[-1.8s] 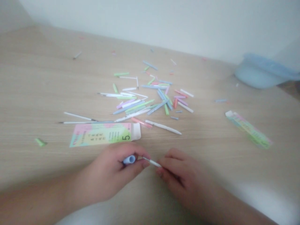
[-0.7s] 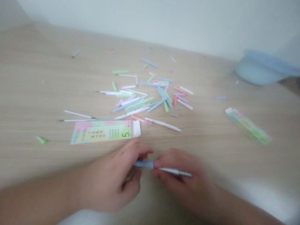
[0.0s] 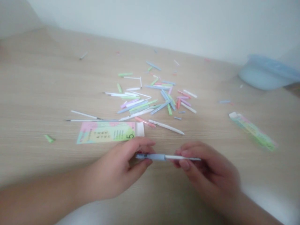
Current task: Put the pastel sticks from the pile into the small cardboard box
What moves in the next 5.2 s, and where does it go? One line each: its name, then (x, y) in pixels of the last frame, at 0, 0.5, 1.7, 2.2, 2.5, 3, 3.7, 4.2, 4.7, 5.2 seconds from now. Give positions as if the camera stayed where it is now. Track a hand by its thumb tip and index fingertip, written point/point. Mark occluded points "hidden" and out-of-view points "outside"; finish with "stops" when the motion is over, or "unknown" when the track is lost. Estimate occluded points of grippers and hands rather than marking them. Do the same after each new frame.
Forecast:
pastel cardboard box marked 5: (111, 133) (111, 133) (92, 130) (113, 136) (113, 136) (126, 132) (122, 171) (127, 167) (129, 162) (129, 157)
short blue pen barrel: (151, 157) (150, 155) (166, 139) (174, 131) (173, 131) (173, 131) (169, 132) stops
white pen refill: (180, 158) (176, 159) hidden hidden hidden hidden hidden (186, 142) stops
white pen: (137, 114) (137, 114) (137, 114) (142, 117) (144, 120) (157, 125) (155, 137) (160, 139) (170, 134) (174, 138)
left hand: (147, 160)/(152, 144) (146, 157)/(153, 148) (141, 146)/(142, 121) (139, 142)/(132, 118) (140, 143)/(129, 118) (141, 142)/(128, 120) (126, 197)/(137, 146) (142, 198)/(143, 162) (148, 185)/(147, 152) (150, 182)/(146, 150)
right hand: (182, 161)/(182, 158) (172, 160)/(175, 163) (177, 144)/(173, 143) (181, 138)/(180, 130) (179, 140)/(177, 129) (178, 141)/(176, 130) (173, 148)/(165, 139) (168, 152)/(160, 141) (178, 147)/(174, 149) (184, 153)/(180, 158)

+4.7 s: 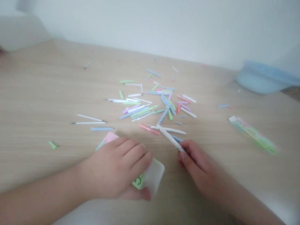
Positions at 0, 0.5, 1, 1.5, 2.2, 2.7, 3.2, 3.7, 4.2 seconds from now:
pastel cardboard box marked 5: (131, 167) (130, 162) (132, 161) (131, 159) (130, 158) (132, 159) (132, 161) (132, 164) (132, 164)
white pen: (171, 139) (175, 143) (201, 166) (177, 164) (162, 163) (152, 171) (148, 174) hidden hidden
left hand: (150, 191)/(148, 158) (152, 188)/(147, 155) (152, 189)/(145, 158) (153, 183)/(147, 152) (152, 180)/(146, 150) (153, 180)/(147, 151) (154, 188)/(148, 152) (156, 199)/(149, 158) (156, 193)/(150, 156)
right hand: (180, 152)/(175, 154) (185, 158)/(182, 163) (177, 164)/(177, 164) (178, 189)/(177, 160) (174, 167)/(176, 163) (170, 181)/(159, 177) (167, 180)/(160, 181) (160, 206)/(142, 185) (159, 199)/(141, 181)

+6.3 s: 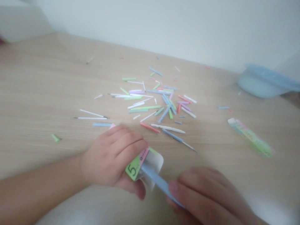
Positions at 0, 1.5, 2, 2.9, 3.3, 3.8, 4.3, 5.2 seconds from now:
pastel cardboard box marked 5: (136, 161) (133, 159) (117, 141) (120, 138) (120, 138) (120, 138) (124, 137) (132, 160)
blue pen: hidden (150, 167) (170, 147) (169, 154) (167, 154) (171, 141) (162, 137) (158, 159)
left hand: (147, 191)/(148, 145) (152, 183)/(148, 151) (145, 153)/(147, 136) (149, 167)/(166, 166) (153, 170)/(161, 171) (146, 163)/(147, 137) (144, 150)/(137, 131) (149, 182)/(147, 155)

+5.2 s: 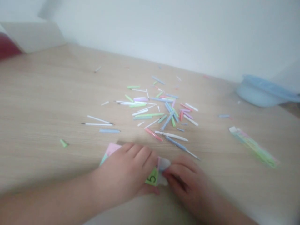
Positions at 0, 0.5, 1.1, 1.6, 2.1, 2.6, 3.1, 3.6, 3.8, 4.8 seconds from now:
pastel cardboard box marked 5: (137, 167) (134, 164) (135, 171) (135, 168) (133, 165) (132, 164) (132, 164) (134, 163) (134, 162) (143, 173)
short blue pen barrel: (176, 143) (176, 143) (176, 143) (176, 143) (176, 143) (176, 143) (176, 143) (176, 143) (176, 143) (161, 135)
blue pen: (162, 167) (159, 161) hidden hidden hidden hidden hidden hidden hidden hidden
white pen: (172, 136) (172, 136) (172, 136) (172, 136) (172, 136) (172, 136) (172, 136) (172, 136) (166, 134) (162, 132)
left hand: (154, 191)/(151, 162) (156, 184)/(150, 159) (159, 196)/(152, 167) (159, 192)/(150, 163) (159, 186)/(150, 161) (159, 186)/(150, 161) (158, 185)/(150, 161) (155, 184)/(149, 163) (154, 182)/(149, 163) (158, 205)/(154, 169)
right hand: (166, 175)/(163, 178) (168, 176)/(161, 168) (164, 178)/(160, 182) (170, 168)/(165, 172) (152, 108)/(149, 106) (137, 114)/(132, 108) (178, 146)/(176, 125) (181, 153)/(181, 133) (172, 146)/(169, 129) (168, 136)/(164, 134)

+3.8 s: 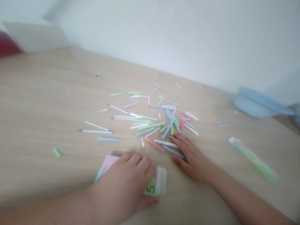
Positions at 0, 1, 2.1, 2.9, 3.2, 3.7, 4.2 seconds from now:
pastel cardboard box marked 5: (134, 176) (144, 190) (139, 181) (141, 170) (145, 177) (147, 177) (143, 171)
short blue pen barrel: (174, 152) (163, 145) (166, 147) stops
green pen: (151, 126) (151, 126) (142, 128) (202, 171) (190, 175) (172, 183) (160, 178)
left hand: (155, 199)/(149, 176) outside/(155, 183) (155, 209)/(151, 179) (158, 197)/(156, 156) (153, 216)/(156, 159) (157, 212)/(154, 160) (158, 195)/(156, 158)
right hand: (173, 156)/(170, 138) (169, 147)/(165, 144) (148, 130)/(143, 127) (202, 173)/(203, 168) unknown

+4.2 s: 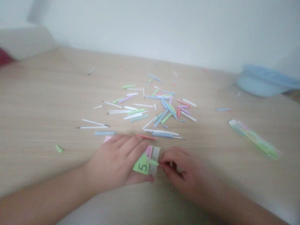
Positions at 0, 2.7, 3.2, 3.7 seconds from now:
pastel cardboard box marked 5: (137, 157) outside outside hidden
narrow pastel pen box: (255, 139) (239, 131) (215, 117) (195, 105)
left hand: (152, 177)/(149, 146) (86, 132)/(84, 115) (88, 131)/(88, 116) (87, 131)/(87, 116)
right hand: (163, 167)/(161, 169) (243, 138)/(242, 130) unknown

